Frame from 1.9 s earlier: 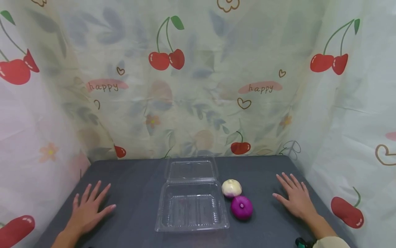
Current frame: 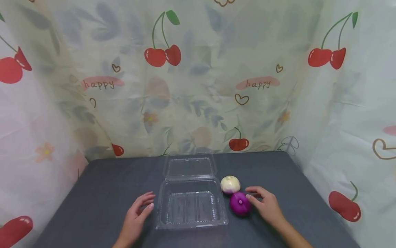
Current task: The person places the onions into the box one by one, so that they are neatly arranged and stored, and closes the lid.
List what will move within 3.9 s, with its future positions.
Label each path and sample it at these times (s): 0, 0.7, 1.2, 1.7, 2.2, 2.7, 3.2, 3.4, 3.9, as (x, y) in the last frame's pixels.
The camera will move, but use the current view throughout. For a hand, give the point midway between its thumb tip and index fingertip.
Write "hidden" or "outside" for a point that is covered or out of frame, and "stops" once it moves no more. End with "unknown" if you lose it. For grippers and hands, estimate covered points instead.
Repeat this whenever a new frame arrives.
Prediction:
purple onion: (240, 203) (240, 203) (240, 203) (241, 203) (244, 194) (239, 180) (228, 172) (223, 172) (212, 177)
left hand: (156, 196) (164, 202) stops
right hand: (244, 190) (237, 195) (236, 198) (236, 199) (238, 190) (234, 175) (224, 168) (220, 168) (209, 173)

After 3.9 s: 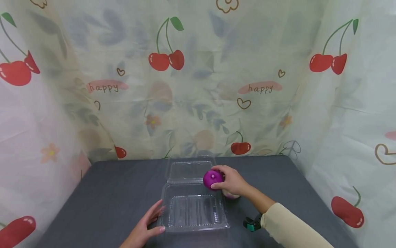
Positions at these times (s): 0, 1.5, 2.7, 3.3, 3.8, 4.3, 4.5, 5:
purple onion: (213, 180) (183, 208) (179, 200) stops
right hand: (211, 176) (181, 203) (178, 194) (180, 194) (184, 190) (198, 184) (206, 182) (224, 178)

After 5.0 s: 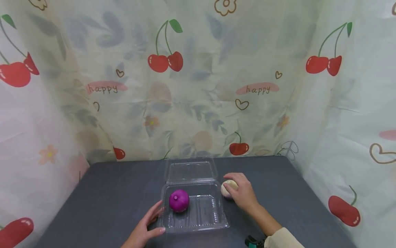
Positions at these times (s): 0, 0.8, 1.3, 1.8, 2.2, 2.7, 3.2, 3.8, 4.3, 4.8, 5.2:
white onion: (230, 189) (230, 189) (230, 188) (230, 189) (232, 185) (230, 177) (222, 173) (208, 182) (200, 195) (200, 204) (201, 205)
right hand: (223, 178) (225, 183) (224, 184) (225, 185) (226, 181) (225, 175) (218, 172) (204, 181) (197, 194) (196, 201) (198, 201)

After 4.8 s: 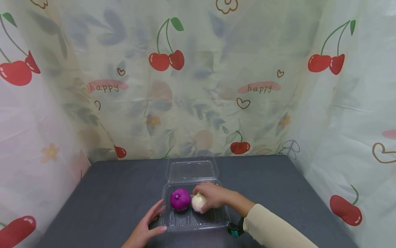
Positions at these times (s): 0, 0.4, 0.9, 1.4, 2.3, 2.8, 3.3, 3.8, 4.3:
left hand: (167, 207) (167, 207) (167, 207) (166, 207) (159, 186) (161, 178) (165, 178) stops
right hand: (198, 200) (199, 200) (199, 197) (200, 195) (221, 169) (222, 167) (217, 167) stops

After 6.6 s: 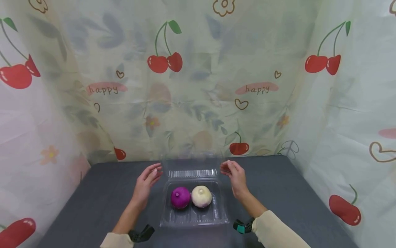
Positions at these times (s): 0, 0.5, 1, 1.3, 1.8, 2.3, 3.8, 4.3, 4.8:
purple onion: (181, 198) (182, 193) (182, 190) (182, 189) (182, 187) (182, 184) stops
white onion: (202, 196) (202, 192) (202, 189) (202, 189) (201, 186) (201, 182) stops
left hand: (160, 165) (158, 167) (161, 173) (163, 177) (165, 182) (166, 181) (168, 193) stops
right hand: (224, 161) (225, 162) (224, 167) (223, 170) (222, 173) (221, 176) (221, 188) stops

